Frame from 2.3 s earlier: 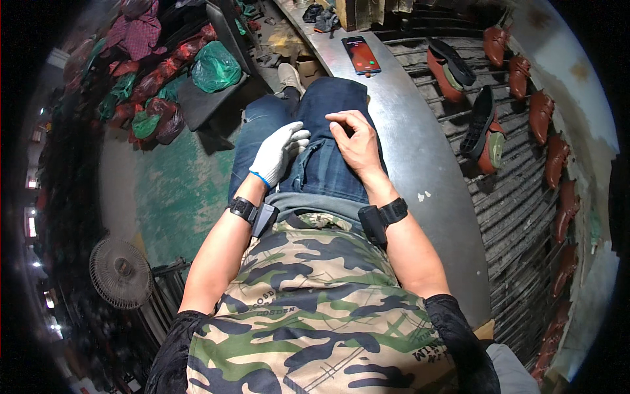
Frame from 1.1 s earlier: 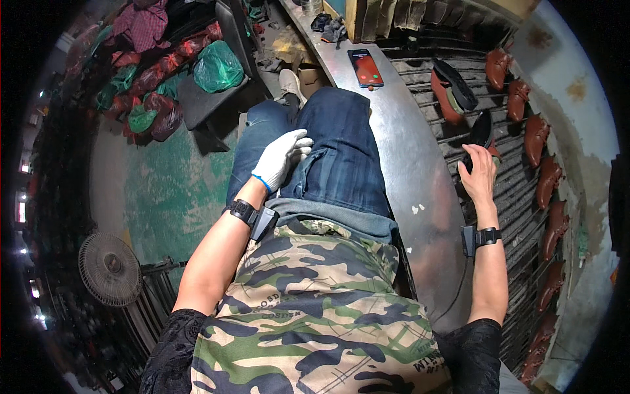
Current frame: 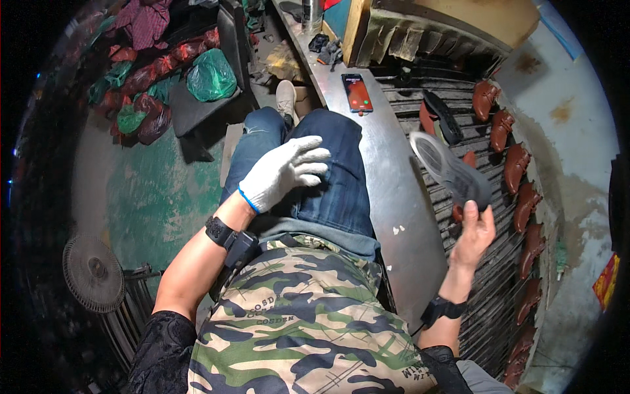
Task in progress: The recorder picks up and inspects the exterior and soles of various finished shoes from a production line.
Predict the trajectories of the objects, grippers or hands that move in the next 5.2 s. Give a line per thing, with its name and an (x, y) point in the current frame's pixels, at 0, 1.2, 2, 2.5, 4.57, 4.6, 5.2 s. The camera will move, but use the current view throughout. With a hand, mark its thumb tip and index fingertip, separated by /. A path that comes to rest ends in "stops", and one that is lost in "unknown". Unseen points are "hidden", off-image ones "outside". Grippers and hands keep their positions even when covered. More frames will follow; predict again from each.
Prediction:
black rubber sole: (451, 171) (269, 130) (264, 109) (270, 117) (243, 27) (243, 28) (231, 3)
black rubber sole: (444, 116) (442, 125) (400, 143) stops
brown loafer on green last: (467, 164) hidden (470, 198) (485, 189) (302, 111) (302, 112) (250, 108)
left hand: (293, 139)/(319, 139) (245, 111)/(269, 106) (250, 105)/(275, 102) (241, 102)/(274, 99) (288, 70)/(299, 59) (292, 73)/(299, 60) (318, 137)/(357, 112)
right hand: (466, 202)/(470, 189) (451, 154)/(465, 151) (472, 197)/(480, 202) (473, 195)/(491, 195) (294, 170)/(329, 112) (294, 172)/(329, 113) (355, 79)/(312, 79)

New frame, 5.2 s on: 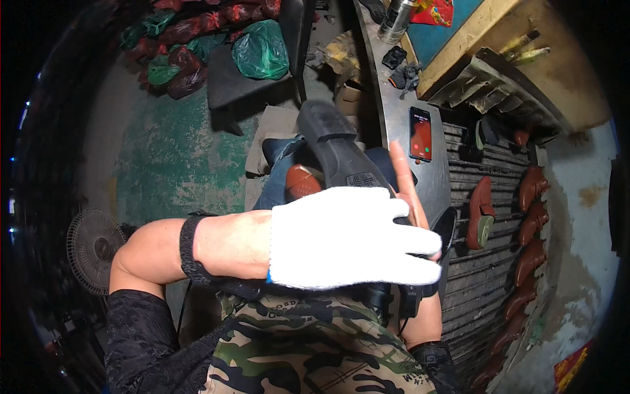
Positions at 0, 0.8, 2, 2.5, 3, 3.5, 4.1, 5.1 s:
black rubber sole: (345, 163) (394, 205) (401, 239) (378, 178) (376, 188) (438, 224) (479, 251) (479, 251)
black rubber sole: (445, 236) (445, 236) (445, 236) (445, 236) (445, 236) (445, 236) (445, 231) (368, 149)
brown loafer on green last: (305, 183) (325, 181) (381, 223) (353, 213) (410, 198) (524, 209) (491, 249) (491, 249)
left hand: (375, 268)/(426, 259) (345, 222)/(316, 129) (363, 189)/(370, 175) (337, 183)/(367, 164) (380, 191)/(390, 184) (322, 144)/(360, 164) (362, 148)/(390, 167) (329, 123)/(375, 122)
right hand: (444, 213)/(388, 146) (348, 246)/(413, 154) (404, 227)/(399, 207) (369, 208)/(361, 190) (399, 229)/(396, 198) (494, 229)/(526, 230) (424, 244)/(454, 229) (459, 231)/(490, 221)

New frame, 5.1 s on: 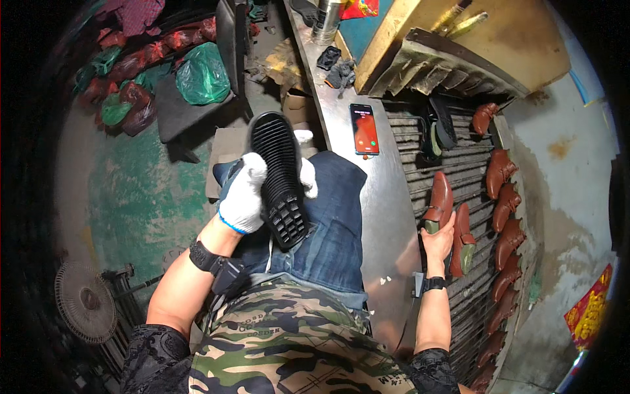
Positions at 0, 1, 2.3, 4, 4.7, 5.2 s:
black rubber sole: (279, 180) (266, 180) (269, 175) (345, 233) (349, 220) (312, 198)
brown loafer on green last: (438, 204) (322, 205) (245, 193) (337, 205) (326, 214) (340, 201)
left hand: (242, 155)/(305, 138) (301, 154)/(322, 121) (314, 255)/(352, 230) (299, 167)/(323, 156) (320, 211)/(321, 189) (291, 144)/(322, 136)
right hand: (425, 228)/(456, 213) (304, 261)/(349, 192) (354, 207)/(328, 153) (376, 254)/(401, 167) (329, 203)/(353, 176) (346, 222)/(335, 197)

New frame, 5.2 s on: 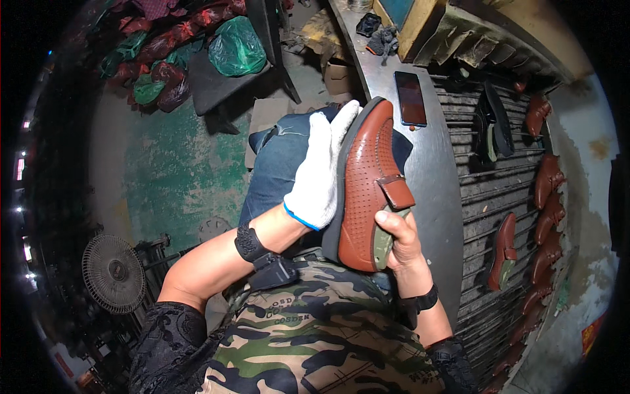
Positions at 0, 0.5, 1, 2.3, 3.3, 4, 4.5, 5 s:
black rubber sole: (340, 182) (391, 166) (480, 213) hidden (486, 214) stops
brown loafer on green last: (374, 187) (414, 177) (494, 210) hidden (497, 220) stops
black rubber sole: (498, 119) (498, 119) (498, 119) (318, 127) (360, 124) (353, 131) (358, 100) (341, 107)
black loafer on green last: (485, 135) (485, 135) (485, 135) (484, 130) (424, 167) (381, 151) (383, 153) (373, 155)
left hand: (316, 115)/(358, 108) (394, 167)/(401, 150) (299, 113)/(338, 128) (289, 113)/(306, 100) (334, 88)/(365, 85) (371, 86)/(390, 67) (384, 110)/(391, 76) (383, 137)/(383, 80)
right hand: (379, 214)/(370, 181) (426, 192)/(418, 166) (492, 214)/(514, 199) (487, 140)/(487, 146) (397, 220)/(442, 171) (351, 225)/(410, 163) (355, 222)/(416, 160) (342, 229)/(406, 161)

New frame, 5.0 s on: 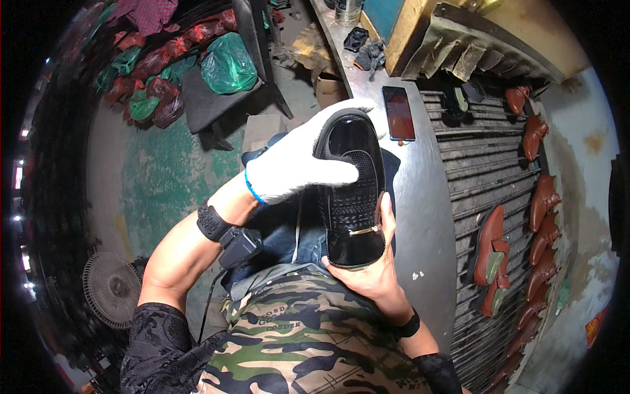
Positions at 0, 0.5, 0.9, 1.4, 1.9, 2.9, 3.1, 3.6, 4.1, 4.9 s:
black rubber sole: (328, 133) (347, 147) (341, 176) (384, 239) (427, 276) (435, 235) (433, 238) (391, 225) (349, 163) (327, 166)
black loafer on green last: (352, 192) (297, 190) (300, 188) (333, 209) (378, 243) (398, 227) (393, 212) (361, 224) (323, 198) (358, 195)
left hand: (361, 176)/(366, 109) (378, 285)/(405, 270) (296, 175)/(267, 127) (345, 265)/(320, 152) (363, 289)/(380, 197) (389, 260)/(410, 244) (392, 267)/(412, 255) (350, 203)/(343, 171) (296, 152)/(315, 144) (366, 173)/(347, 134)
right hand: (323, 263)/(391, 194) (416, 175)/(372, 128) (351, 157)/(342, 148) (334, 285)/(441, 176) (363, 306)/(493, 207) (472, 229)/(442, 166) (453, 245)/(444, 187) (375, 224)/(373, 196) (353, 175)/(340, 183) (354, 233)/(372, 182)

